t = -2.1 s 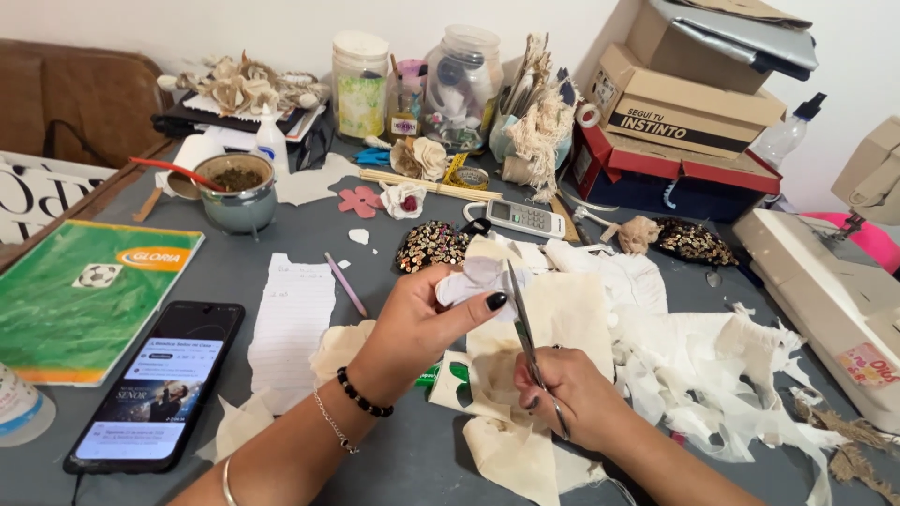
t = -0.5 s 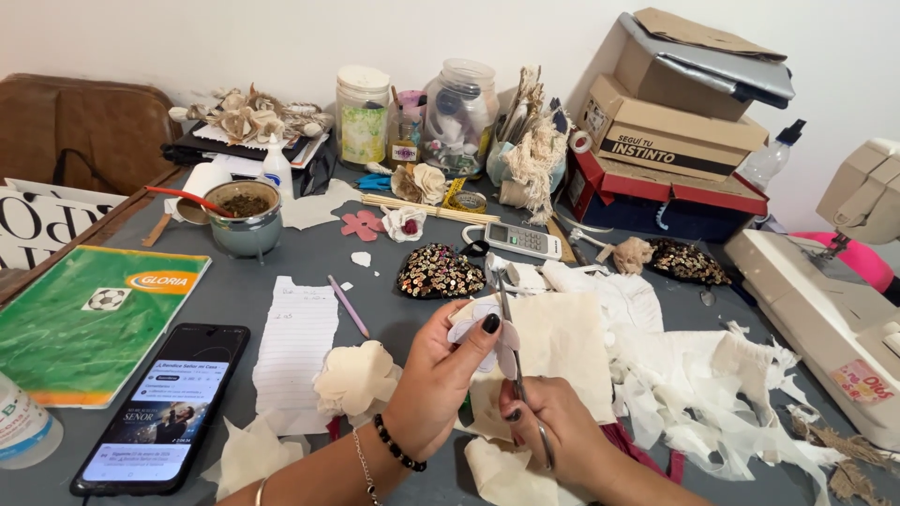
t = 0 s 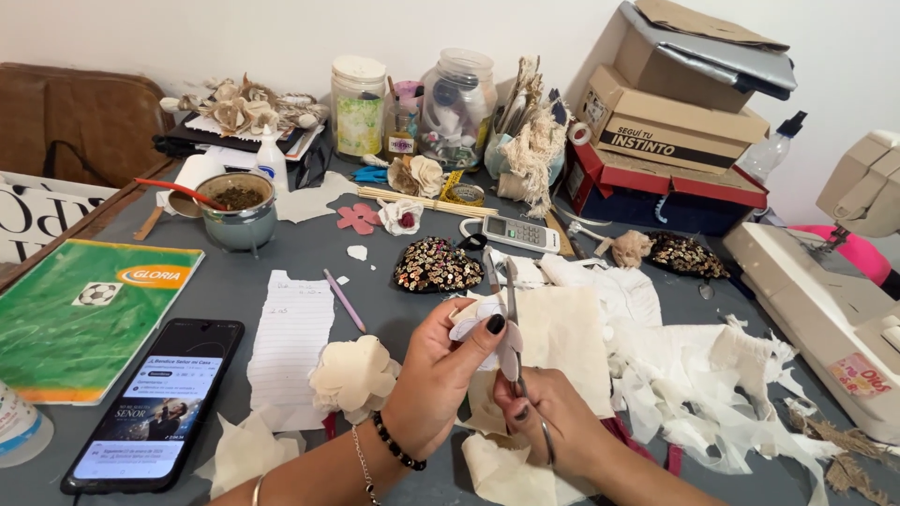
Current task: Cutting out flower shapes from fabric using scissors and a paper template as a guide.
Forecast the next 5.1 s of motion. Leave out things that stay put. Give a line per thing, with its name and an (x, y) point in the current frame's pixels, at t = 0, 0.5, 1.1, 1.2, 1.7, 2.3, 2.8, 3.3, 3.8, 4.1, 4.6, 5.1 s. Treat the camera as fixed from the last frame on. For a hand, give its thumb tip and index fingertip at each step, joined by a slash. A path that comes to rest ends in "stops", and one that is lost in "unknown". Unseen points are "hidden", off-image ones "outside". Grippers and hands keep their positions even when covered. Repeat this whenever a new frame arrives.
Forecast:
metal scissors: (515, 351) (516, 357) (524, 351) (521, 351) (524, 359) (526, 356) (544, 346) (582, 311) (529, 355) (511, 364) stops
white paper flower template: (487, 332) (484, 328) (483, 321) (479, 324) (482, 342) (475, 337) (501, 393) (507, 336) (469, 299) (462, 300) stops
left hand: (496, 321)/(498, 316) (491, 318)/(493, 301) (489, 308)/(491, 307) (488, 308)/(492, 306) (495, 324)/(499, 324) (492, 319)/(496, 322) (510, 395)/(513, 344) (523, 362)/(507, 331) (495, 324)/(490, 305) (489, 321)/(483, 303) stops
right hand: (514, 396)/(518, 417) (513, 399)/(520, 425) (523, 396)/(523, 411) (522, 397)/(522, 411) (515, 394)/(534, 412) (529, 396)/(530, 411) (521, 386)/(523, 375) (536, 355)/(547, 363) (523, 388)/(513, 404) (503, 399)/(513, 413) (511, 396)/(516, 413) (517, 398)/(525, 412)

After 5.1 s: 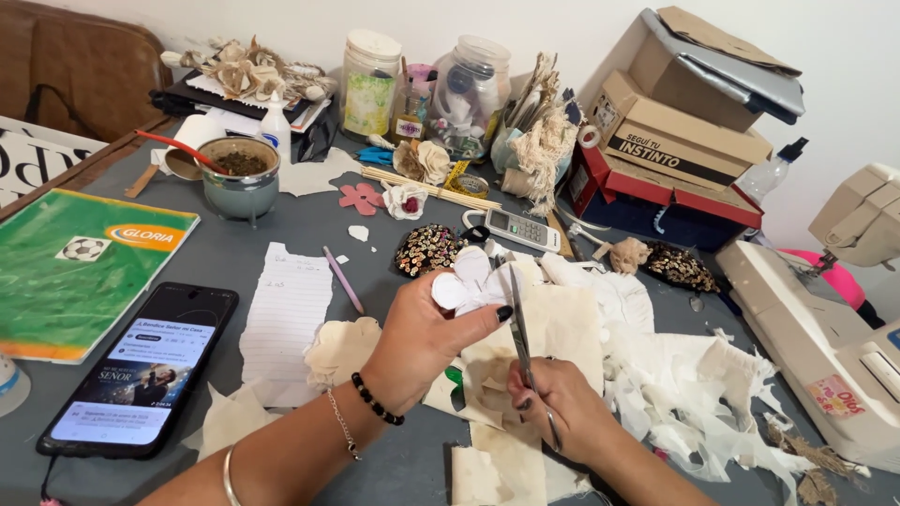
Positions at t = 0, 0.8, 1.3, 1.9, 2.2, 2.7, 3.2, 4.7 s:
metal scissors: (522, 351) (521, 356) (523, 352) (549, 356) (540, 362) (535, 348) (529, 351) (526, 358)
white paper flower template: (474, 284) (472, 281) (474, 280) (493, 302) (490, 323) (500, 337) (496, 339) (480, 332)
left hand: (500, 311)/(491, 292) (494, 309)/(492, 287) (497, 310)/(492, 281) (505, 305)/(496, 294) (506, 313)/(496, 305) (511, 312)/(504, 321) (503, 306)/(508, 313) (498, 307)/(493, 312)

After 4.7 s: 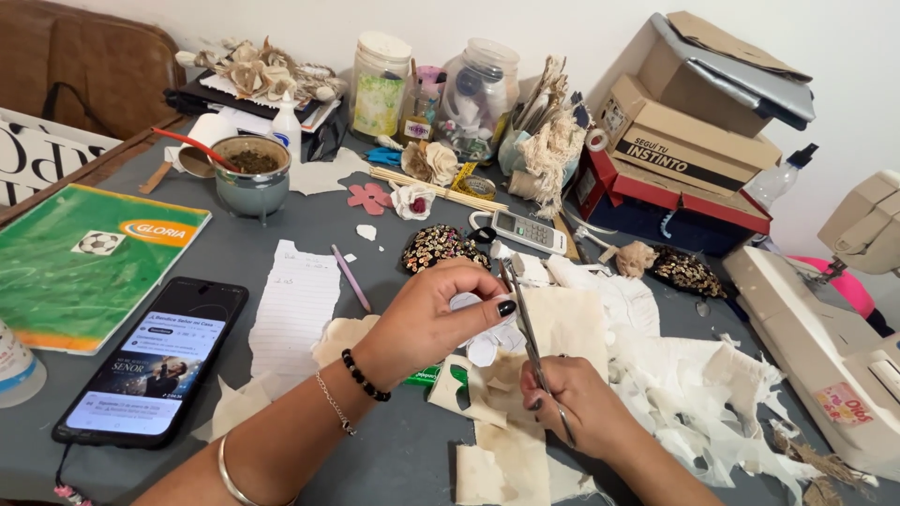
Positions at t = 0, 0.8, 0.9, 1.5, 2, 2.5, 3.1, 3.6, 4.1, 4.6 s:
metal scissors: (533, 354) (536, 354) (536, 354) (556, 336) (535, 345) (514, 354) stops
white paper flower template: (488, 329) (471, 330) (471, 330) (480, 328) (495, 350) (500, 346) (379, 272) (345, 338) (350, 341) (342, 301)
left hand: (506, 305)/(501, 309) (493, 308)/(481, 316) (493, 307)/(481, 316) (494, 297)/(499, 302) (513, 315)/(521, 311) (524, 344)/(525, 321) (395, 273)/(398, 257) (353, 347)/(362, 302) (355, 360)/(362, 347) (343, 296)/(352, 294)
right hand: (531, 387)/(537, 406) (531, 394)/(546, 402) (530, 394)/(544, 401) (558, 371)/(573, 355) (532, 364)/(532, 349) (544, 348)/(549, 336) (556, 338)/(558, 333) (541, 356)/(542, 347) stops

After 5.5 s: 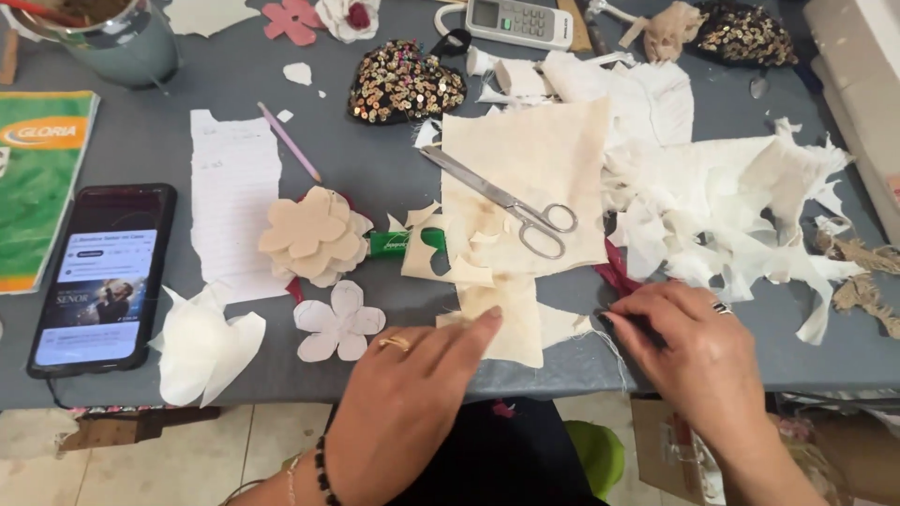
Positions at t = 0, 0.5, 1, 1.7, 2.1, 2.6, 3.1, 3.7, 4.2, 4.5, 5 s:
metal scissors: (509, 202) (509, 202) (509, 202) (509, 209) (509, 195) (705, 200) (723, 303) (655, 326) (517, 329) (515, 327) (510, 320)
white paper flower template: (339, 322) (339, 322) (339, 322) (339, 322) (339, 322) (340, 313) (517, 367) (500, 360) (497, 366) stops
stained cream fabric sheet: (520, 190) (516, 189) (515, 190) (523, 216) stops
cream fabric offcut with curved holes: (427, 249) (427, 249) (430, 243) (649, 107) stops
left hand: (449, 347)/(489, 311) (373, 373)/(392, 343) (465, 358)/(478, 333) (499, 364)/(494, 352) (489, 388)/(489, 371) (314, 373)/(345, 338) (470, 398)/(484, 363) (480, 371)/(488, 351) (464, 365)/(463, 352) (466, 364)/(468, 355) (470, 374)/(473, 362)
right hand: (613, 321)/(622, 311) (540, 328)/(502, 335) (483, 252)/(472, 245) (548, 242)/(539, 199) (554, 208)/(566, 200) (696, 277)/(697, 283) (690, 380)/(656, 356) (595, 378)/(595, 363) (517, 364)/(515, 310) (520, 354)/(518, 312) (516, 349)/(522, 319)

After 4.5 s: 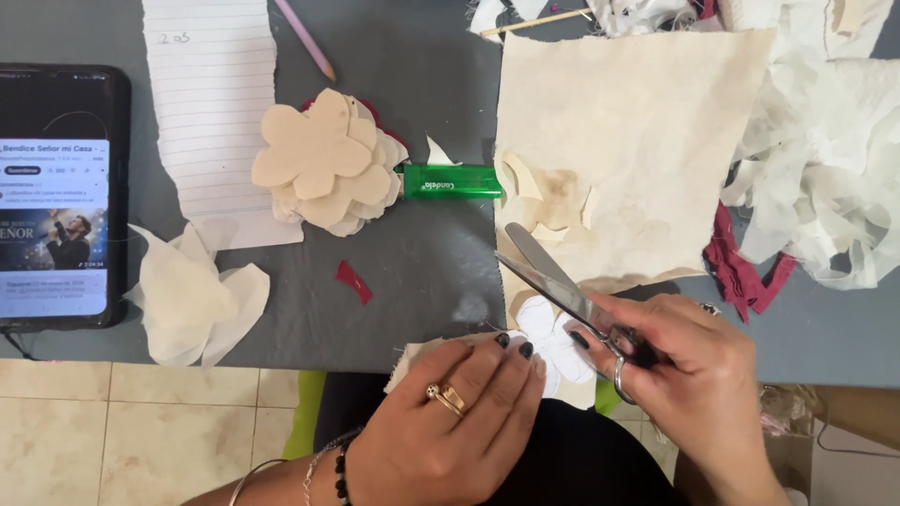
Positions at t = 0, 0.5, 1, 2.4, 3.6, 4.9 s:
metal scissors: (584, 309) (582, 295) (590, 290) (737, 408) (665, 345) (590, 336)
white paper flower template: (551, 342) (544, 342) (546, 342) (555, 336) (539, 354) (519, 371)
left hand: (533, 381)/(535, 365) (534, 386)/(537, 368) (537, 388)/(542, 365) (576, 389)/(576, 368) (523, 413)/(532, 379) (488, 442)/(503, 401)
right hand: (585, 342)/(592, 295) (580, 335)/(596, 304) (583, 330)/(603, 299) (795, 481)/(789, 476) (713, 381)/(769, 395) (646, 374)/(698, 396)

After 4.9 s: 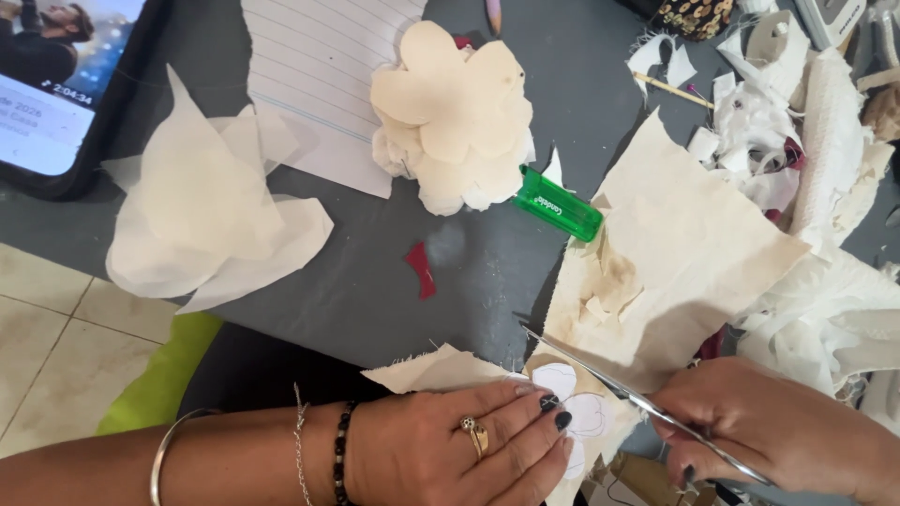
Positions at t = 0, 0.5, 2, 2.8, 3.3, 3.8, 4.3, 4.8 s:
metal scissors: (640, 401) (864, 349) outside (828, 409) (840, 423) (803, 373) (701, 277) (701, 277)
white paper flower template: (562, 413) (638, 445) (698, 452) (678, 419) (682, 429) (660, 434) (657, 439) (668, 414)
small cream fabric strip: hidden (584, 439) (682, 413) (698, 345) (697, 352) (674, 322) (670, 343) (676, 333)
left hand: (550, 491)/(565, 448) (556, 444)/(563, 452) (730, 414)/(751, 369) (734, 436)/(768, 351) (729, 445)/(719, 418) (641, 400)/(687, 335) (645, 415)/(661, 361) (654, 383)/(639, 392)
right hand: (651, 443)/(669, 470) (843, 394)/(717, 405) (731, 504)/(711, 459) (679, 399)/(677, 414) (683, 406)/(677, 418) (747, 414)/(755, 371) (744, 410)/(746, 388) (776, 406)/(783, 394)

